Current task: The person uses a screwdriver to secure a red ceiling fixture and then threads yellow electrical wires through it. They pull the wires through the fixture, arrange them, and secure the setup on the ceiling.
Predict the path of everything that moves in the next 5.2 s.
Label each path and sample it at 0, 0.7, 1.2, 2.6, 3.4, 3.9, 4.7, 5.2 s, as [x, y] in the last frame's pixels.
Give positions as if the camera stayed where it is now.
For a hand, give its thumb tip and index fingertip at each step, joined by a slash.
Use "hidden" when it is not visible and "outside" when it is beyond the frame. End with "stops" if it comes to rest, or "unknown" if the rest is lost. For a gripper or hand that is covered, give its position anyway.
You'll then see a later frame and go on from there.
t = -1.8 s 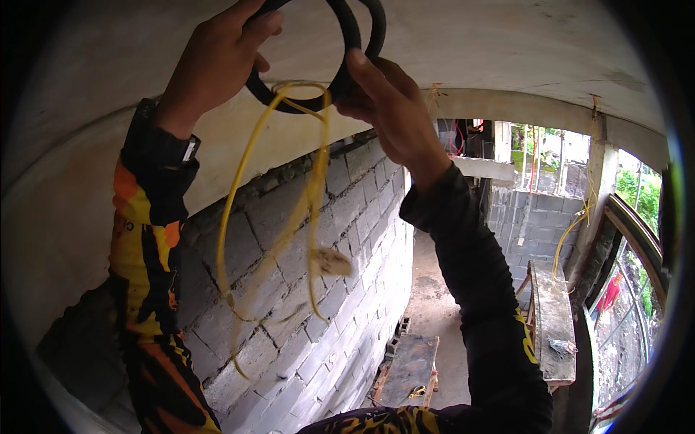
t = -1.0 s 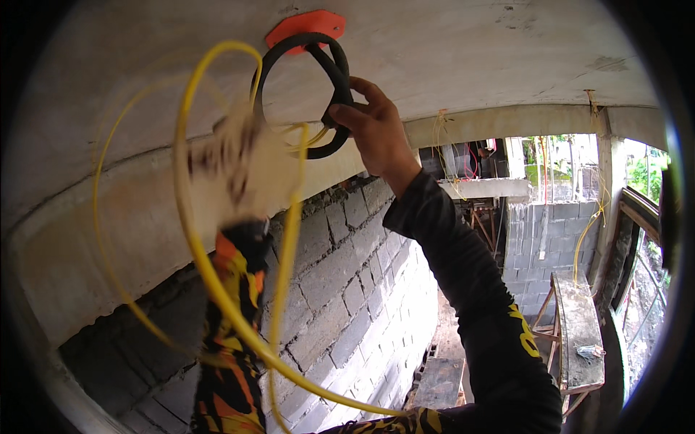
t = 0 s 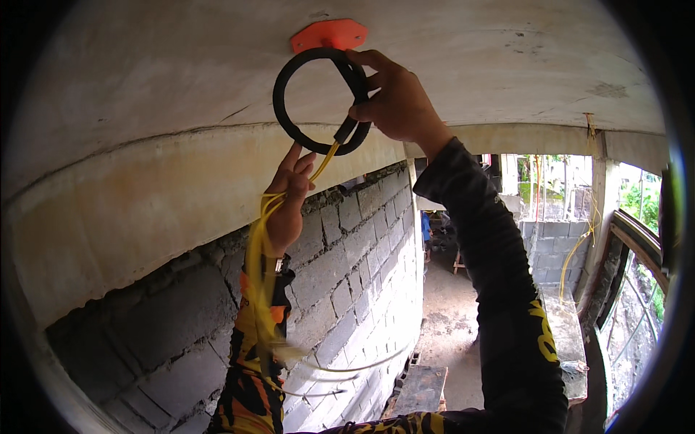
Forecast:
black flexible conduit loop: [321, 100] [333, 104] [332, 103] [333, 100] [333, 106] [334, 109] [338, 113] [330, 118]
yellow wires with paper tag: [271, 233] [293, 143] [288, 160] [315, 139] [336, 94] [349, 124] [353, 133] [339, 142]
left hand: [297, 175]/[302, 152] [291, 95]/[295, 110] [290, 139]/[285, 141] [313, 106]/[310, 87] [309, 95]/[311, 90] [321, 96]/[299, 88] [328, 132]/[333, 133] [314, 178]/[314, 179]
right hand: [362, 108]/[355, 57] [366, 105]/[361, 62] [367, 105]/[361, 61] [363, 104]/[360, 57] [480, 115]/[471, 103] [368, 116]/[352, 114] [357, 121]/[352, 123] [353, 115]/[347, 122]

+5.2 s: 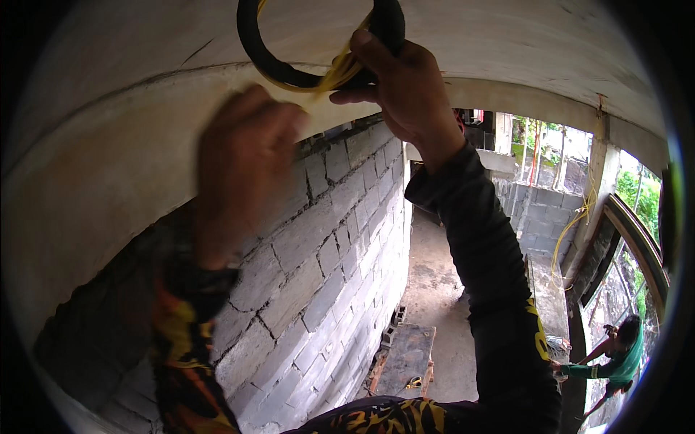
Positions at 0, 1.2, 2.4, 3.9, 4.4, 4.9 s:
black flexible conduit loop: [321, 39] [319, 53] hidden hidden hidden hidden
left hand: [296, 123]/[296, 124] [324, 60]/[335, 43] outside outside outside unknown
right hand: [358, 35]/[346, 47] [351, 56]/[338, 46] [462, 413]/[467, 419] [351, 390]/[352, 383] [310, 416]/[302, 409] [302, 413]/[288, 408]

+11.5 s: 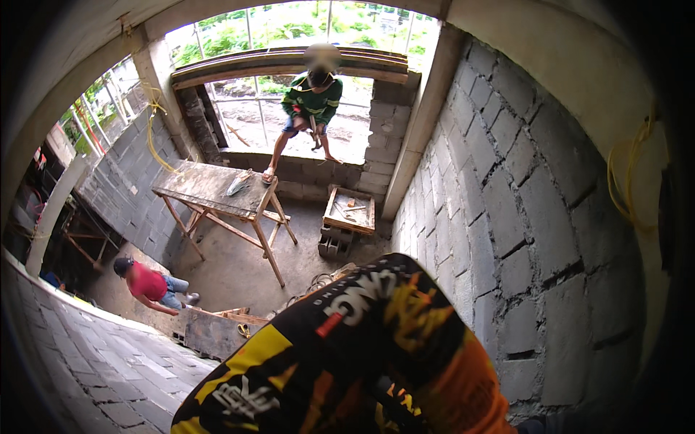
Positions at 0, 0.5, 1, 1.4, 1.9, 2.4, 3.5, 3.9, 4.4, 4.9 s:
yellow wire coil with taped splices: [633, 179] [633, 179] [633, 179] [633, 179] [633, 179] [633, 179] [633, 179] [633, 179] [616, 157] [616, 160]
left hand: outside [394, 337]/[395, 326] [275, 338]/[268, 338] [302, 339]/[298, 334] [465, 359]/[470, 343] [433, 396]/[452, 380] [386, 303]/[391, 302] [410, 265]/[418, 255] [595, 133]/[600, 102] [592, 121]/[597, 120]

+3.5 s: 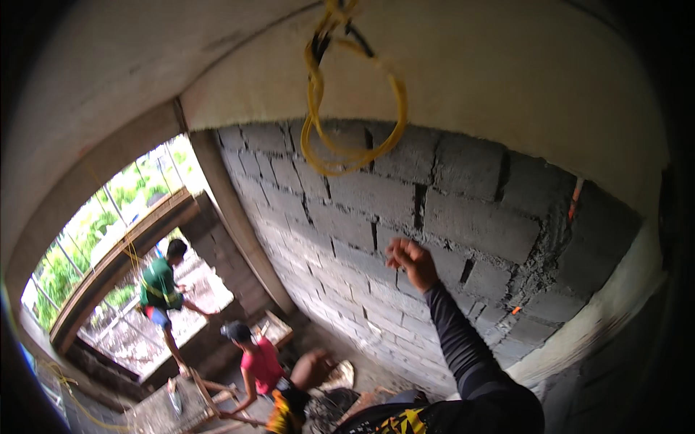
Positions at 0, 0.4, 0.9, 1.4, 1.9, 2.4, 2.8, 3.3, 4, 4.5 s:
yellow wire coil with taped splices: [353, 106] [353, 106] [327, 125] [332, 125] [341, 149] [338, 156] [345, 147] [333, 142] [338, 150] [326, 146]
left hand: [338, 369]/[341, 364] [312, 337]/[308, 326] [294, 138]/[281, 110] [290, 128]/[298, 117] [296, 144]/[304, 131] [284, 167]/[292, 155] [304, 181]/[315, 163] [355, 197]/[351, 184] [359, 255]/[335, 225] [284, 171]/[296, 163]
right hand: [398, 252]/[393, 247] [361, 49]/[358, 41] [361, 103]/[357, 104] [367, 108]/[363, 114] [380, 156]/[369, 145] [383, 154]/[366, 140] [386, 141]/[359, 126] [382, 147]/[358, 159] [394, 155]/[379, 164] [365, 167]/[363, 164]

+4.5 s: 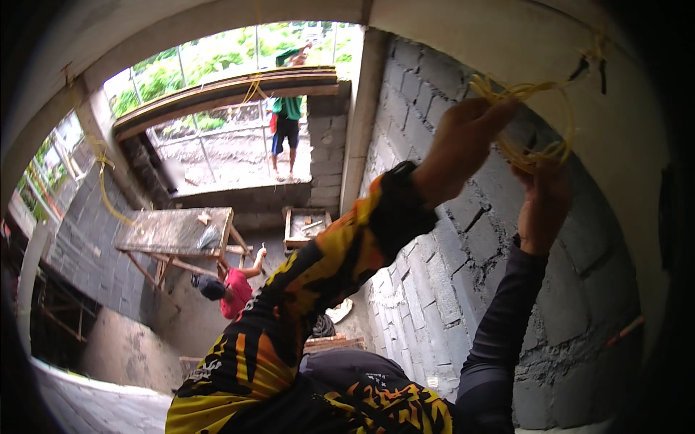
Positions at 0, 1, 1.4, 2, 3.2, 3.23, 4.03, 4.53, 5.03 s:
yellow wire coil with taped splices: [527, 119] [553, 175] [523, 162] [523, 162] [523, 162] [523, 162] [517, 127] [525, 136] [528, 166]
left hand: [502, 108]/[501, 110] [480, 262]/[485, 264] [360, 345]/[362, 340] [262, 355]/[256, 359] [320, 296]/[316, 296] [330, 278]/[329, 276] [469, 132]/[475, 121] [494, 146]/[490, 123] [541, 144]/[539, 134]
right hand: [545, 158]/[540, 156] [517, 198]/[514, 188] [425, 287]/[422, 291] [405, 389]/[408, 389] [421, 347]/[418, 352] [431, 335]/[428, 341] [536, 124]/[538, 110] [525, 124]/[520, 123] [535, 138]/[541, 137]

